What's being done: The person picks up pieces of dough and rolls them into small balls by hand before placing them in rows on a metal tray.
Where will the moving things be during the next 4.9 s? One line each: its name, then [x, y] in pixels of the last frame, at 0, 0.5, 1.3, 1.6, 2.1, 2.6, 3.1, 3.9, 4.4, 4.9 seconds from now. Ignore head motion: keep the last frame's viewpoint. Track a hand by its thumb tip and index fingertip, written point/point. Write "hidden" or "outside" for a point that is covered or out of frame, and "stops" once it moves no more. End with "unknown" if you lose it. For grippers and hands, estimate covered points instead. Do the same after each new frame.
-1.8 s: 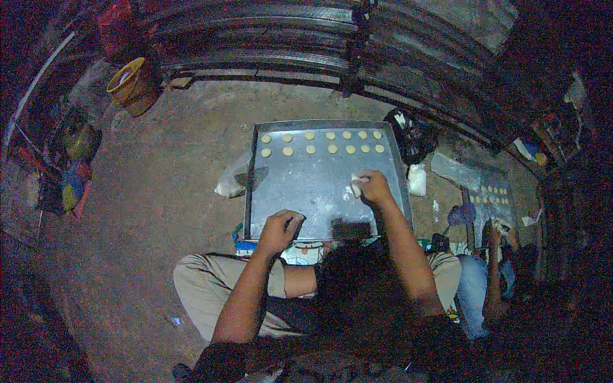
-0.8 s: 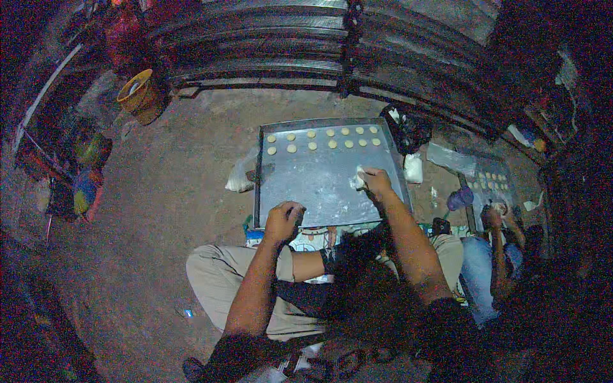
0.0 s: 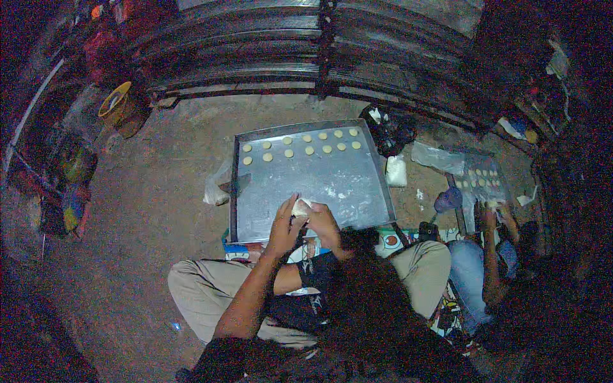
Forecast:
large lump of pale dough: [301, 208] [288, 214] [274, 217] [279, 223] [282, 219] [286, 216] [285, 214] [295, 210] [319, 212] [276, 213]
left hand: [303, 219]/[294, 195] [284, 206]/[286, 199] [266, 205]/[272, 205] [268, 201]/[278, 214] [304, 215]/[290, 197] [276, 203]/[296, 204] [266, 201]/[285, 202] [292, 207]/[291, 199] [252, 199]/[290, 186] [274, 197]/[281, 201]
right hand: [301, 204]/[298, 208] [285, 221]/[288, 211] [287, 211]/[288, 200] [294, 203]/[295, 201] [296, 202]/[298, 194] [285, 219]/[286, 198] [282, 219]/[286, 193] [297, 202]/[292, 202] [309, 201]/[315, 201] [290, 209]/[289, 195]

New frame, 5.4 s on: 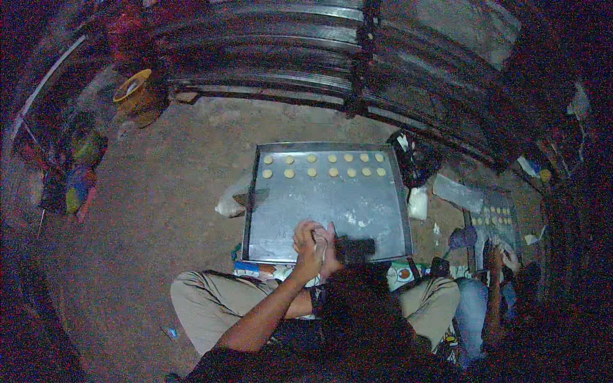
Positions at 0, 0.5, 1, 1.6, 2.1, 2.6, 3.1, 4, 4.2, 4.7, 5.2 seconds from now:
large lump of pale dough: [319, 243] [357, 224] [307, 223] [321, 230] [311, 230] [313, 234] [321, 232] [321, 232] [321, 232] [309, 229] [310, 231]
left hand: [322, 241]/[316, 227] [283, 218]/[295, 212] [311, 227]/[311, 218] [316, 231]/[323, 236] [304, 224]/[313, 229] [310, 227]/[313, 231] [311, 228]/[318, 233] [318, 237]/[319, 222] [322, 240]/[325, 220] [302, 223]/[317, 217] [318, 233]/[316, 219]
right hand: [312, 233]/[317, 218] [345, 215]/[351, 208] [314, 232]/[324, 214] [324, 227]/[327, 224] [314, 235]/[318, 221] [310, 248]/[314, 222] [316, 247]/[323, 226] [322, 222]/[314, 234] [323, 223]/[317, 234] [315, 227]/[307, 224] [318, 228]/[316, 225]

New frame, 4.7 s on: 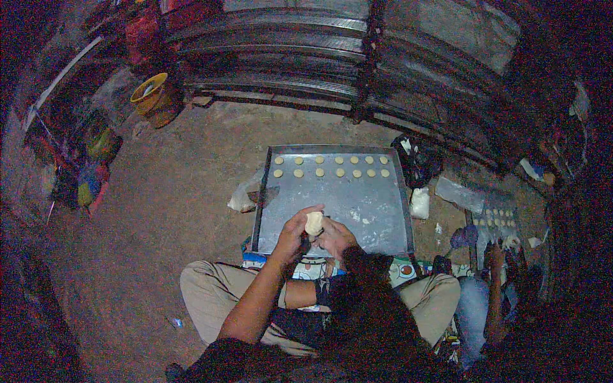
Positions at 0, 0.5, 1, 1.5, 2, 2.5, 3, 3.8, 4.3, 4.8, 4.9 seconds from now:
large lump of pale dough: [314, 223] [315, 225] [354, 215] [381, 208] [361, 217] [343, 225] [332, 217] [314, 228] [325, 230] [304, 235] [307, 235]
left hand: [308, 216]/[322, 211] [322, 225]/[321, 213] [332, 233]/[329, 236] [294, 213]/[310, 212] [286, 214]/[298, 235] [286, 213]/[305, 218] [302, 212]/[315, 208] [309, 218]/[314, 211] [334, 237]/[327, 214] [295, 213]/[306, 223] [292, 211]/[303, 225]
right hand: [320, 222]/[313, 220] [323, 223]/[321, 221] [337, 226]/[323, 229] [381, 200]/[387, 195] [351, 224]/[355, 221] [339, 226]/[342, 219] [346, 211]/[336, 211] [308, 235]/[312, 223] [326, 231]/[325, 225] [316, 232]/[318, 224] [322, 230]/[322, 229]

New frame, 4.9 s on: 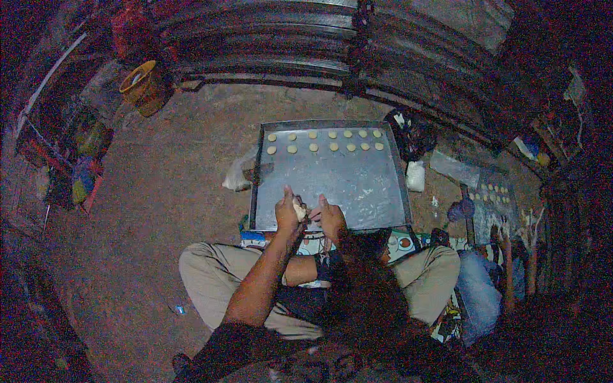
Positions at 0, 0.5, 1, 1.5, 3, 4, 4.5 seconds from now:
left hand: [282, 188]/[294, 202] [299, 192]/[309, 191] [320, 185]/[339, 185] [309, 190]/[290, 178] [344, 195]/[336, 177] [330, 217]/[326, 208] [315, 217]/[308, 194]
right hand: [314, 206]/[313, 205] [317, 196]/[315, 188] [329, 174]/[338, 166] [358, 185]/[366, 177] [364, 189]/[366, 179] [363, 186]/[362, 186] [354, 190]/[354, 190]

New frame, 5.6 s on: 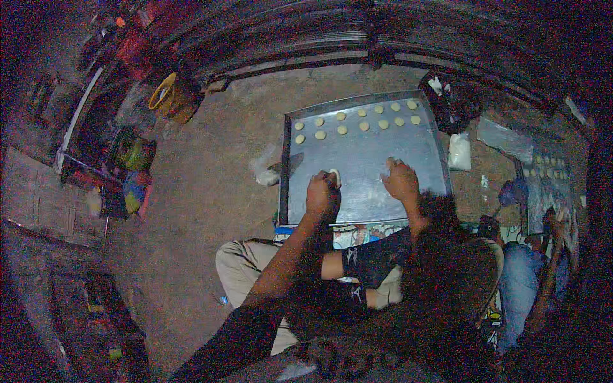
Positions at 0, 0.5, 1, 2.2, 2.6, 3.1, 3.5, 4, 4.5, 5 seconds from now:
large lump of pale dough: [334, 178] [371, 202] [326, 197] [363, 178] [343, 210] [375, 182] [382, 198] [409, 206] [403, 183] [373, 178]
left hand: [332, 186]/[333, 182] [367, 202]/[370, 196] [324, 207]/[325, 195] [358, 180]/[361, 171] [337, 214]/[347, 205] [373, 190]/[373, 180] [380, 200]/[383, 192] [404, 206]/[412, 201] [408, 184]/[409, 179] [409, 180]/[407, 176]
right hand: [384, 177]/[390, 164] [389, 176]/[396, 164] [387, 176]/[394, 169] [387, 171]/[395, 169] [385, 173]/[393, 172] [400, 161]/[405, 161] [398, 163]/[403, 163] [422, 143]/[425, 144] [433, 149]/[436, 150] [442, 165]/[444, 166]

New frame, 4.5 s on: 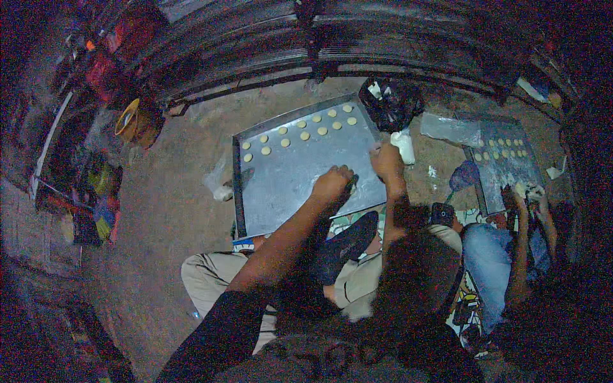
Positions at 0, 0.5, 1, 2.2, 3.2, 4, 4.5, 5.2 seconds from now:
large lump of pale dough: [350, 184] [321, 183] [292, 181] [332, 170] [344, 182] hidden hidden [334, 184]
left hand: [354, 185]/[356, 180] [357, 180]/[355, 177] [292, 184]/[289, 179] [340, 177]/[333, 169] [341, 192]/[351, 177] [372, 177]/[369, 150] [369, 170]/[356, 142] [281, 151]/[267, 138]
right hand: [378, 148]/[381, 149] [390, 163]/[392, 163] [389, 165]/[393, 165] [390, 167]/[394, 167] [393, 168]/[395, 169] [396, 167]/[398, 168] [397, 165]/[399, 165] [340, 178]/[342, 176]

